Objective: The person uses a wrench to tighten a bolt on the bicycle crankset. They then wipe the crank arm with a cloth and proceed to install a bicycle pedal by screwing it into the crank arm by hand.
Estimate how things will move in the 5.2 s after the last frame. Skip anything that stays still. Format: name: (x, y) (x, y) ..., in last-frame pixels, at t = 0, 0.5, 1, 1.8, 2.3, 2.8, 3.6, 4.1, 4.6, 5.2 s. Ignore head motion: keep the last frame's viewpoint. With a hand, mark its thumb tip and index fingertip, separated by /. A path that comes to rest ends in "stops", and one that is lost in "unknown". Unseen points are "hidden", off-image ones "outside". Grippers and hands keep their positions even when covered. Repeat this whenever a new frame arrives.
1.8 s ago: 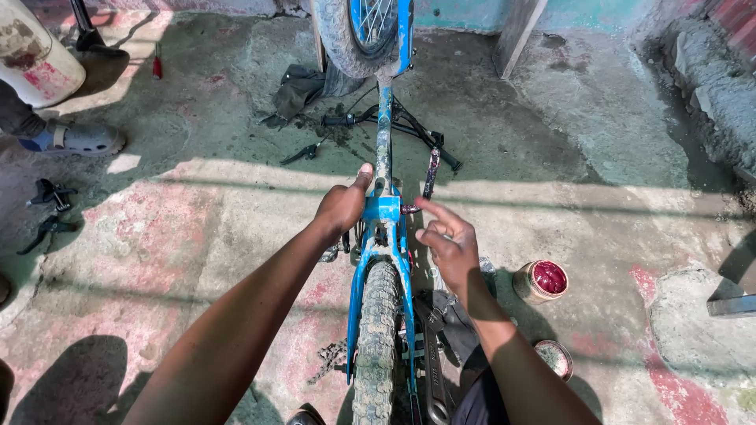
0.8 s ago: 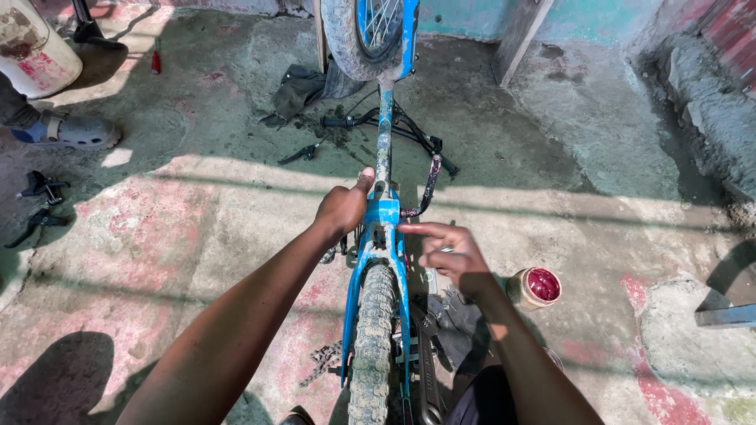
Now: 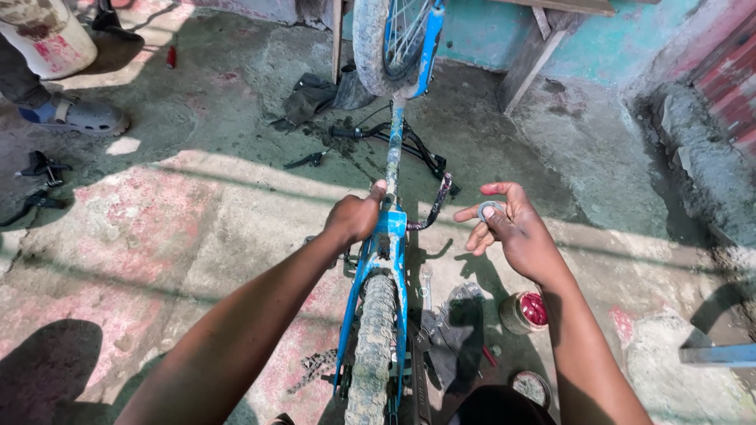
silver threaded bearing ring: (488, 211) (453, 172) (446, 182) (416, 224) stops
right hand: (491, 209)/(485, 189) (455, 168)/(441, 165) (434, 191)/(440, 170) (421, 234)/(418, 220) (414, 238)/(420, 212) (419, 220)/(417, 219) (426, 217)/(422, 210) (418, 220)/(418, 218) (415, 228)/(430, 208) (408, 231)/(437, 199)

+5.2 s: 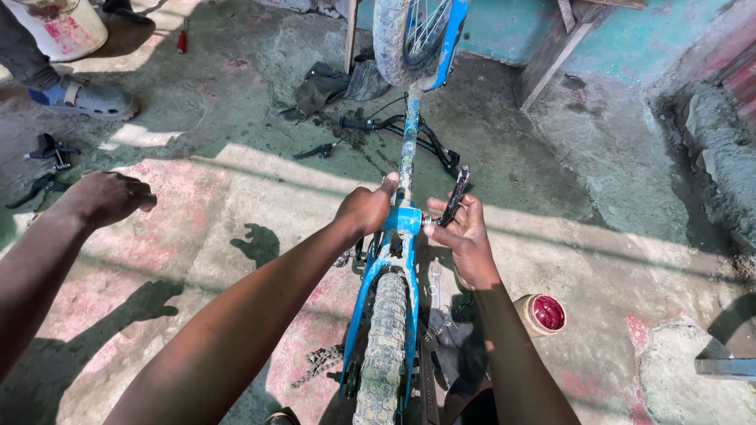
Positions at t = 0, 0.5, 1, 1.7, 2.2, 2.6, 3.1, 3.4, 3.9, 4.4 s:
left hand: (392, 177)/(380, 208) (394, 179)/(381, 210) (395, 181)/(381, 211) (399, 180)/(383, 212) (399, 188)/(393, 221) stops
right hand: (424, 228)/(455, 196) (434, 214)/(463, 196) (433, 215)/(452, 205) (437, 213)/(455, 198) (431, 221)/(461, 186) (431, 226)/(451, 196) (428, 225)/(464, 195) stops

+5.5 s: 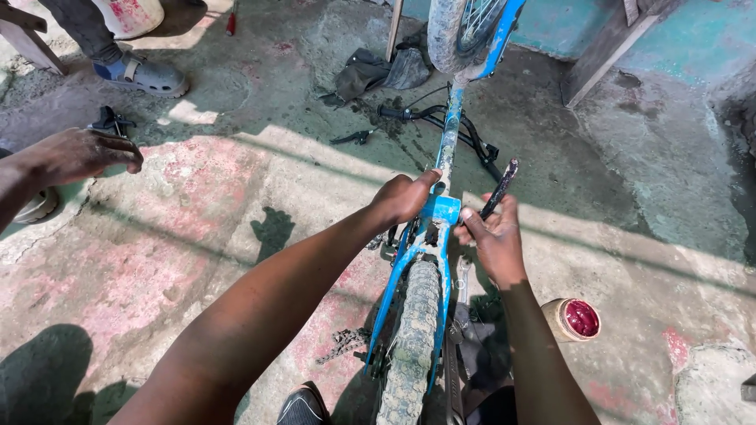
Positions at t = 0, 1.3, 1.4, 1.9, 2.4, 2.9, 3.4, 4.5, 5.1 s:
black one-piece bicycle crank with chainring and pedal: (497, 192) (502, 195) (504, 195) (504, 190) (502, 193) (500, 193) (500, 192) (510, 184) (511, 94)
left hand: (440, 176)/(420, 205) (442, 176)/(424, 203) (443, 177)/(424, 205) (449, 173)/(425, 203) (449, 176)/(426, 202) (441, 176)/(424, 206) (439, 173)/(426, 205) (456, 171)/(432, 197) (452, 93)/(437, 82)
right hand: (466, 211)/(487, 197) (468, 226)/(507, 196) (475, 218)/(517, 193) (482, 215)/(522, 191) (467, 225)/(504, 195) (467, 228)/(503, 199) (469, 219)/(499, 200) (474, 203)/(493, 194) (478, 117)/(495, 119)

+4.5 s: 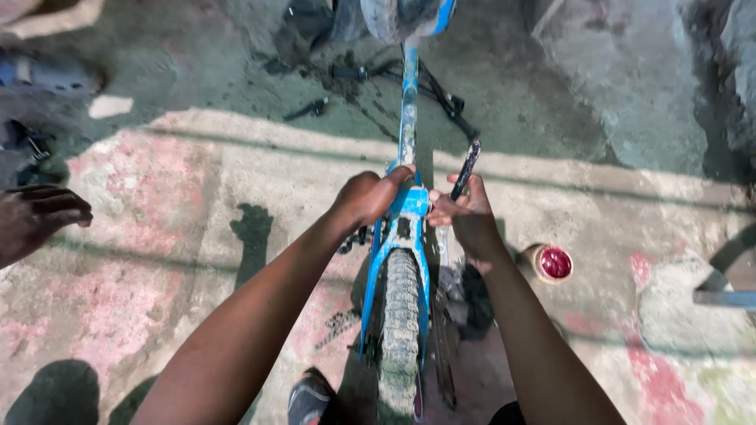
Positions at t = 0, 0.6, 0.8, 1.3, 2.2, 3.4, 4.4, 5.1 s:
silver threaded bearing ring: (430, 203) hidden hidden hidden hidden (419, 156) hidden hidden
black one-piece bicycle crank with chainring and pedal: (465, 172) (454, 73) (452, 76) (447, 88) (443, 115) (447, 122) (448, 121) (447, 142)
left hand: (409, 168)/(390, 195) (392, 80)/(375, 68) (389, 62)/(376, 82) (391, 75)/(376, 103) (390, 103)/(374, 133) (394, 109)/(377, 139) (392, 107)/(387, 134) (388, 133)/(391, 173)
right hand: (433, 193)/(451, 179) (424, 99)/(442, 98) (419, 106)/(437, 103) (414, 127)/(435, 116) (418, 150)/(428, 153) (417, 156)/(436, 142) (421, 172)/(424, 171) (424, 173)/(433, 168)

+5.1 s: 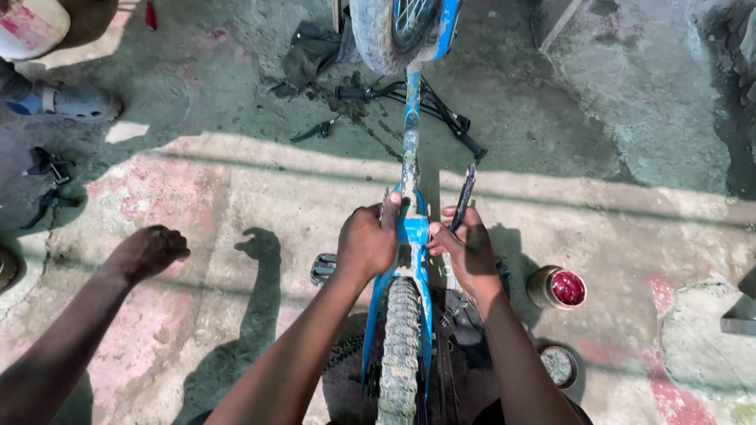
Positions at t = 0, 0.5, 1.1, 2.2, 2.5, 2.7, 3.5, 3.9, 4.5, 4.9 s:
left hand: (389, 194)/(395, 232) (387, 193)/(389, 238) (389, 189)/(389, 236) (394, 190)/(396, 226) (395, 193)/(391, 245) (394, 191)/(388, 244) (398, 188)/(390, 244) (398, 188)/(390, 244) (398, 189)/(389, 243) (386, 178)/(388, 223)
right hand: (435, 225)/(446, 214) (447, 248)/(492, 214) (437, 263)/(465, 212) (444, 272)/(466, 239) (444, 227)/(459, 213) (441, 224)/(454, 212) (438, 235)/(458, 207) (438, 234)/(466, 203) (442, 227)/(468, 207) (437, 234)/(461, 209)

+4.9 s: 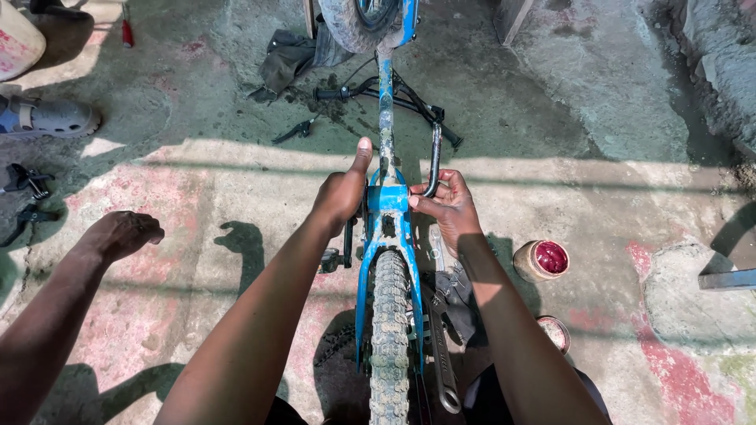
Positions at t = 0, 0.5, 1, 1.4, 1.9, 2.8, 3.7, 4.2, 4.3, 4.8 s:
black one-piece bicycle crank with chainring and pedal: (435, 161) (433, 175) (432, 191) (430, 205) (437, 220) (436, 183) (438, 209) (438, 225) (439, 223) (438, 161)
left hand: (358, 145)/(366, 195) (391, 213)/(351, 214) (323, 246)/(339, 204) (316, 185)/(347, 158) (342, 135)/(359, 125) (349, 228)/(348, 221) (306, 180)/(320, 169) (330, 136)/(338, 133) (338, 141)/(346, 137) (335, 264)/(341, 252)
right hand: (412, 200)/(433, 177) (417, 203)/(459, 183) (406, 234)/(410, 211) (396, 244)/(406, 210) (391, 248)/(415, 208) (390, 243)/(423, 203) (390, 223)/(411, 195) (389, 228)/(417, 199) (386, 226)/(421, 195) (389, 221)/(423, 193)

